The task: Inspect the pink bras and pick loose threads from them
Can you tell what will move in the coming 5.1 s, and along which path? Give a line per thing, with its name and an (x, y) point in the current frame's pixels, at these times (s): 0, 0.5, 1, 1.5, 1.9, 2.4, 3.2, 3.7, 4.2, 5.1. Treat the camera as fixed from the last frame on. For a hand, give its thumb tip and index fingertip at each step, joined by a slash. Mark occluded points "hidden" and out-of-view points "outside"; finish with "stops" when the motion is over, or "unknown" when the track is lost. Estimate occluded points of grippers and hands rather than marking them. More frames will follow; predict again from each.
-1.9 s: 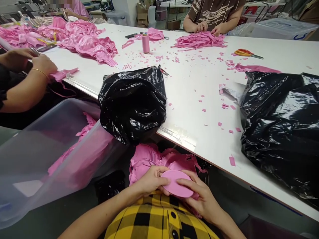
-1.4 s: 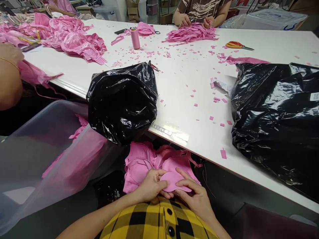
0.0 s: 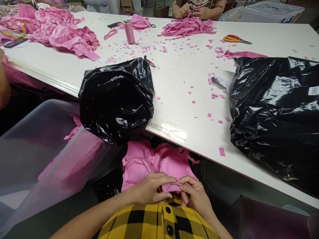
pink padded bra: (157, 165) (157, 165) (157, 165) (157, 165) (157, 165) (157, 165) (163, 175) (162, 175) (162, 175) (162, 178)
pink oval foam pad: (172, 187) (175, 188) (177, 185) (178, 186) (189, 189) (192, 171) (193, 170) hidden hidden hidden
left hand: (175, 197)/(178, 182) (176, 185)/(172, 186) (182, 181)/(178, 182) (180, 182)/(183, 183) (183, 186)/(185, 189) (184, 167)/(190, 169) (185, 171)/(188, 171) unknown
right hand: (179, 183)/(178, 184) (173, 193)/(173, 186) (183, 187)/(179, 188) (186, 189)/(178, 186) (185, 190)/(182, 187) (203, 175)/(198, 173) (202, 175)/(193, 172) (192, 174)/(186, 171) (187, 170)/(186, 174) (185, 170)/(183, 174)

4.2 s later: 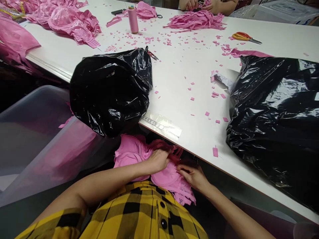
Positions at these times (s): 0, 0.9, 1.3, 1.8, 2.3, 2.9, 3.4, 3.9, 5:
left hand: (169, 159)/(171, 156) (172, 165)/(173, 166) (173, 168)/(172, 169) (171, 171)/(170, 172) (170, 173)/(168, 173) (172, 174)/(169, 173) (170, 172)/(171, 173) (172, 169)/(173, 169) (170, 159)/(168, 160)
right hand: (178, 167)/(177, 171) (176, 168)/(173, 171) (177, 167)/(174, 168) (180, 168)/(176, 169) (178, 167)/(177, 168) (177, 167)/(180, 170) (178, 170)/(180, 173) (175, 169)/(178, 172) (173, 168)/(175, 165)

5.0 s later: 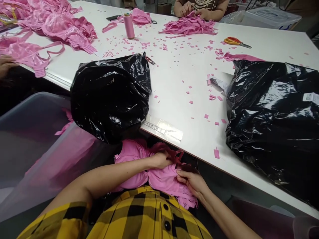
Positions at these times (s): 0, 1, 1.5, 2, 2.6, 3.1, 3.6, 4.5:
pink padded bra: (151, 174) (152, 176) (150, 176) (151, 174) (154, 175) (153, 178) (152, 175) (151, 165)
right hand: (176, 171)/(178, 168) (174, 169)/(176, 172) (174, 171)/(176, 172) (174, 172)/(177, 178) (180, 170)/(175, 166) (177, 177)/(173, 174) (176, 182)/(173, 178) (171, 178)/(172, 175)

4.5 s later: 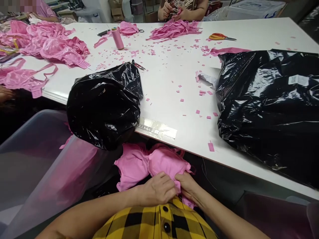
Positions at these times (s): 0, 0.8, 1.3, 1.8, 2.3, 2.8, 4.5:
pink padded bra: (151, 167) (152, 164) (155, 170) (155, 188) (152, 190) (152, 184) (154, 178)
left hand: (171, 187)/(171, 189) (171, 180)/(177, 182) (158, 164)/(157, 154) (150, 197)/(147, 192) (136, 190)/(136, 188) (142, 190)/(141, 187) (147, 185)/(152, 181)
right hand: (172, 178)/(173, 174) (169, 176)/(171, 176) (172, 176)/(174, 177) (184, 192)/(180, 181) (190, 200)/(186, 197) (168, 162)/(171, 160) unknown

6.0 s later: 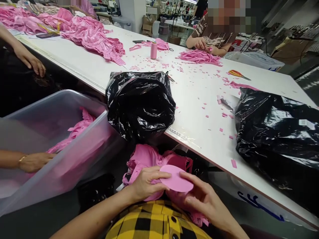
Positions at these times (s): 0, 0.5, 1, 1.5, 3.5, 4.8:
pink padded bra: (160, 185) (160, 185) (160, 185) (160, 185) (159, 183) (149, 179)
pink oval foam pad: (175, 179) (169, 175) (166, 175) (166, 183) (133, 160) (131, 162)
left hand: (169, 189)/(171, 177) (168, 184)/(166, 178) (166, 177)/(166, 165) (164, 183)/(162, 184) (130, 162)/(134, 162) (131, 162)/(136, 156)
right hand: (185, 194)/(178, 173) (173, 184)/(172, 181) (171, 176)/(172, 171) (169, 182)/(165, 180) (148, 159)/(143, 164) (135, 158)/(134, 158)

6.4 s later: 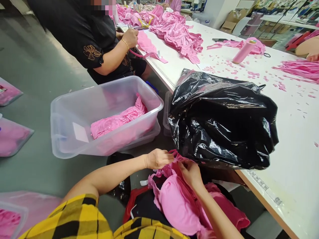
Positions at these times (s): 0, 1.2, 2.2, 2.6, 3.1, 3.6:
pink padded bra: (193, 209) (196, 214) stops
left hand: (169, 163)/(174, 162) (178, 164)/(178, 168) (177, 161)/(179, 167) (179, 162)/(180, 167) (177, 162)/(180, 168) (177, 162)/(180, 162)
right hand: (179, 161)/(179, 168) (183, 166)/(177, 164) (184, 165)/(180, 167) (183, 166)/(178, 163) (185, 170)/(179, 163) (184, 168)/(179, 166)

